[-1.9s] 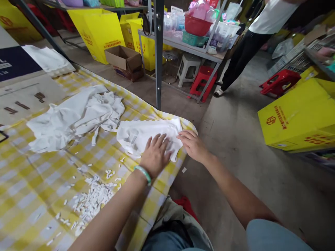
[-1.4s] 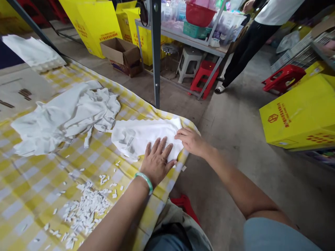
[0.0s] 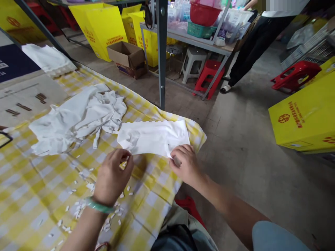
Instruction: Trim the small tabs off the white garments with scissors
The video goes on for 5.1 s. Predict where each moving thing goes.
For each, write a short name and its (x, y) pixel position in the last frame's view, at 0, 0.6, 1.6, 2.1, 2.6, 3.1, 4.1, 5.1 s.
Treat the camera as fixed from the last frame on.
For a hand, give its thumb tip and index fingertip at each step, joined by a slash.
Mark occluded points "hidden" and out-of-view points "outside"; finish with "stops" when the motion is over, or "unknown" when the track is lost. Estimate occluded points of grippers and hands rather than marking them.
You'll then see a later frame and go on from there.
white strappy garment: (153, 138) (153, 143) (157, 143) (140, 152) (29, 87) outside outside hidden
scissors with copper handles: (103, 248) (103, 248) (103, 248) hidden hidden hidden outside outside
left hand: (134, 156)/(133, 160) (124, 149)/(122, 151) (135, 126)/(126, 131) (145, 127)/(149, 127) (38, 132)/(36, 117) outside/(8, 221) outside outside
right hand: (171, 159)/(172, 161) (193, 146)/(190, 150) (195, 132)/(195, 131) (160, 134)/(159, 126) (54, 67)/(67, 70) (11, 72)/(23, 69) outside outside

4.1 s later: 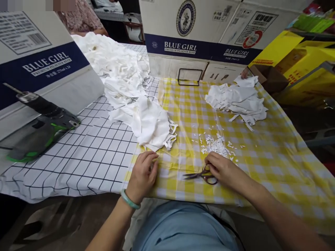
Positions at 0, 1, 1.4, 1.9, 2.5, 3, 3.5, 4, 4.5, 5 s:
white strappy garment: (151, 125) (156, 126) (157, 127) (159, 124) (149, 122) (146, 143) (149, 140) (150, 142) (149, 148) (154, 162)
left hand: (155, 161)/(159, 157) (143, 144)/(139, 146) (152, 141)/(151, 147) (170, 142)/(168, 139) (155, 138)/(158, 136) (162, 161)/(170, 160) (155, 159)/(163, 164) (158, 157)/(166, 163) (164, 162)/(171, 171) (140, 182)/(143, 197)
right hand: (210, 165)/(207, 169) (181, 147)/(172, 142) (176, 144)/(175, 144) (178, 138)/(172, 136) (190, 129)/(187, 139) (168, 142)/(159, 140) (170, 144)/(165, 144) (166, 167)/(166, 169) (170, 170)/(171, 172) (166, 142)/(161, 145)

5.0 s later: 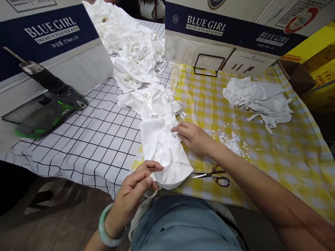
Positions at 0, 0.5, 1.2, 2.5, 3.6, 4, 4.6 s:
white strappy garment: (165, 155) (171, 150) (165, 149) (164, 151) (272, 57) (255, 93) (255, 93)
left hand: (151, 175)/(154, 191) (153, 170)/(162, 176) (195, 174)/(208, 180) (177, 176)/(184, 186) (247, 112)/(256, 97) (195, 140)/(201, 137) (159, 126)/(158, 128)
right hand: (178, 135)/(172, 137) (209, 112)/(214, 113) (224, 179)/(226, 185) (195, 158)/(191, 158) (329, 31)/(333, 13) (184, 110)/(181, 104) (182, 117)/(178, 100)

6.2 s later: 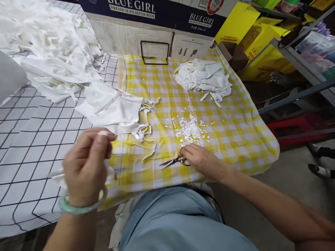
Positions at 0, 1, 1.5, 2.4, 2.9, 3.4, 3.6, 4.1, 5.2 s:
white strappy garment: hidden (113, 158) (129, 159) (124, 155) (136, 149) (142, 147) (143, 146) (146, 145) (109, 169)
scissors with copper handles: (176, 160) (187, 157) (184, 151) (177, 144) (185, 149) (184, 149) (184, 149) (186, 149) (132, 142)
right hand: (185, 158)/(184, 156) (197, 154)/(196, 154) (187, 152)/(187, 149) (165, 154)/(169, 149) (178, 163)/(191, 155) (179, 160)/(189, 153) (178, 160)/(189, 153) (180, 156)/(192, 154) (129, 154)/(133, 149)

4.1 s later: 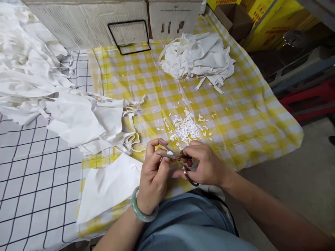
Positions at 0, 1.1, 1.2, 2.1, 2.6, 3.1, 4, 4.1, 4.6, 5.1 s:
white strappy garment: (109, 186) (105, 210) (87, 213) (109, 155) (109, 170) (114, 172) (124, 172) (124, 172) (122, 172) (156, 90)
scissors with copper handles: (181, 160) (108, 166) (109, 153) (100, 152) (151, 160) (174, 163) (192, 156) (197, 150) (162, 178) (165, 138)
right hand: (175, 170)/(189, 166) (103, 185)/(113, 173) (96, 173)/(113, 161) (100, 183)/(104, 168) (136, 186)/(146, 170) (169, 177)/(183, 171) (189, 159)/(200, 163) (194, 156)/(203, 159) (154, 200)/(160, 177) unknown

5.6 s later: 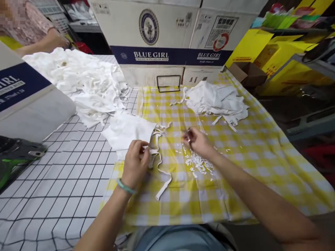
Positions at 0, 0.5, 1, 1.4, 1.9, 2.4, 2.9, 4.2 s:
white strappy garment: (128, 132) (133, 143) (134, 150) (140, 154) (126, 154) (134, 167) (138, 168) (146, 170)
scissors with copper handles: (188, 137) (156, 193) (144, 143) (130, 129) (129, 148) (178, 179) (186, 182) (209, 180)
left hand: (151, 148)/(151, 147) (142, 171)/(145, 176) (118, 182)/(120, 179) (113, 177)/(121, 173) (115, 181)/(131, 188) (162, 170)/(171, 181) (173, 173)/(179, 185) (190, 171)/(194, 183)
right hand: (182, 140)/(188, 135) (147, 193)/(156, 186) (133, 167)/(142, 156) (125, 155)/(132, 143) (121, 158)/(132, 152) (170, 196)/(184, 185) (178, 198)/(192, 190) (198, 183)/(208, 188)

